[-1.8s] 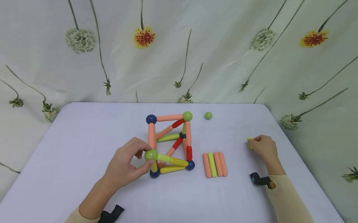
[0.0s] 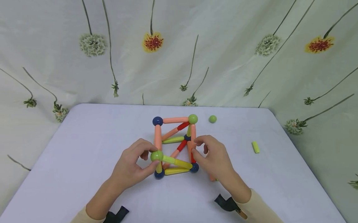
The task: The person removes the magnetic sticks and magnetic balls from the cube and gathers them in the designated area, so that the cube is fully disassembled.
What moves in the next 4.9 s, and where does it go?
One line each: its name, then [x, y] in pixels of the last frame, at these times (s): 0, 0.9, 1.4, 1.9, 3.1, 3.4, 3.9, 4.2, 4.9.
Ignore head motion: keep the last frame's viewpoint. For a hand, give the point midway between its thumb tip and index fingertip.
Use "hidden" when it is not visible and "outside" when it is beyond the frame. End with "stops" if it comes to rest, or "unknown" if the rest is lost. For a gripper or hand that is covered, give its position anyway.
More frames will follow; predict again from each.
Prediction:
magnetic stick and ball cube: [175, 147] [175, 145] [173, 147] [166, 151] stops
green magnetic ball: [157, 157] [158, 159] [166, 166] [188, 161] [193, 156] [193, 156] [203, 154] [203, 155] [211, 153]
long pink magnetic stick: [158, 138] [158, 140] [159, 148] [166, 157] [176, 157] stops
long yellow magnetic stick: [159, 168] hidden hidden [186, 170] [188, 165] stops
short lime magnetic stick: [169, 160] [169, 161] hidden hidden hidden hidden [196, 151] stops
long yellow magnetic stick: [183, 164] hidden hidden [186, 149] [187, 144] stops
left hand: [152, 156] [148, 121] [146, 130] [140, 153] [172, 160] [173, 160] [170, 158] stops
right hand: [187, 146] [153, 159] [157, 166] [182, 159] [182, 156] [183, 156] [193, 154] [191, 155] [199, 150]

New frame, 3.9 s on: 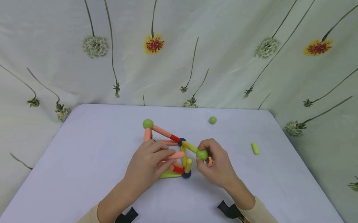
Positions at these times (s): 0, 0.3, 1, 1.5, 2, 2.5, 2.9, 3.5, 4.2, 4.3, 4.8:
green magnetic ball: [202, 154] [202, 155] [210, 153] [216, 149] [226, 135] [225, 121] [220, 120] stops
left hand: [170, 158] [169, 159] [169, 158] [167, 157] [158, 159] [151, 157] stops
right hand: [192, 154] [190, 155] [198, 150] [201, 147] [216, 134] [218, 121] [214, 120] stops

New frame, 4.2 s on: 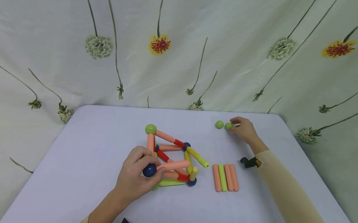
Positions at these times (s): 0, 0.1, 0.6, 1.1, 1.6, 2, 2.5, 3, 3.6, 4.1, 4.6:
long pink magnetic stick: [173, 166] [173, 166] [172, 165] [172, 166] [173, 167] [174, 171] [172, 173] [172, 172] [200, 156] [228, 155] [247, 169]
left hand: [155, 166] [155, 166] [154, 166] [154, 165] [154, 166] [154, 169] [149, 170] [147, 170] [150, 169] stops
right hand: [222, 125] [222, 125] [220, 124] [220, 124] [224, 126] [203, 153] [167, 170] [167, 167] [194, 155] [221, 155] [238, 166]

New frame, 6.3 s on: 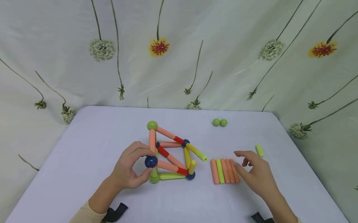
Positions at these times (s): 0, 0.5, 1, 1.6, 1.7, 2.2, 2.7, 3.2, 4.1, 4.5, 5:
long yellow magnetic stick: [192, 167] [192, 167] [194, 170] [207, 178] [207, 178] [208, 179] [210, 176] [211, 176] [246, 159] [245, 168] [240, 170]
left hand: [147, 160] [147, 160] [147, 160] [149, 162] [157, 166] [187, 178] [186, 179] [189, 182] [187, 177] [186, 181] [176, 185]
right hand: [227, 159] [197, 163] [187, 172] [203, 181] [203, 181] [203, 181] [204, 179] [205, 178] [240, 162] [237, 170] [233, 172]

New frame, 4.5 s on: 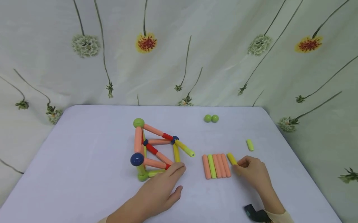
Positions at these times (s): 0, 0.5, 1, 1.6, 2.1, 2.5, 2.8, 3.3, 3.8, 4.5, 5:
long yellow magnetic stick: [234, 163] [229, 166] [226, 167] [217, 166] stops
short lime magnetic stick: [190, 152] [190, 152] [190, 152] [190, 152] [190, 152] [188, 153] [189, 151] [199, 150] [223, 144] [258, 140] [256, 144]
left hand: [177, 178] [165, 183] [119, 155] [132, 160] stops
right hand: [228, 166] [224, 167] [223, 167] [222, 156] [187, 153] [176, 152] [178, 151] [189, 147] [214, 143] [252, 140] [250, 143]

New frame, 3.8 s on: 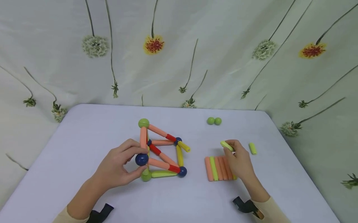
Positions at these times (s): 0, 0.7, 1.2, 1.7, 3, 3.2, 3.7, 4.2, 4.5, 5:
magnetic stick and ball cube: [162, 152] [162, 152] [162, 152] [162, 152] [161, 151] [159, 152] [154, 153] [157, 148] stops
short lime magnetic stick: [227, 146] [261, 143] [259, 147] stops
long yellow magnetic stick: [184, 146] [184, 146] [184, 146] [184, 146] [188, 144] [190, 146] [194, 158] [194, 168] stops
left hand: [141, 160] [141, 159] [141, 159] [141, 159] [140, 158] [135, 157] [125, 145] [128, 127] [129, 127] [164, 171]
right hand: [218, 145] [255, 143] [253, 146] [253, 145] [184, 147] [189, 148] [194, 160] [194, 170] stops

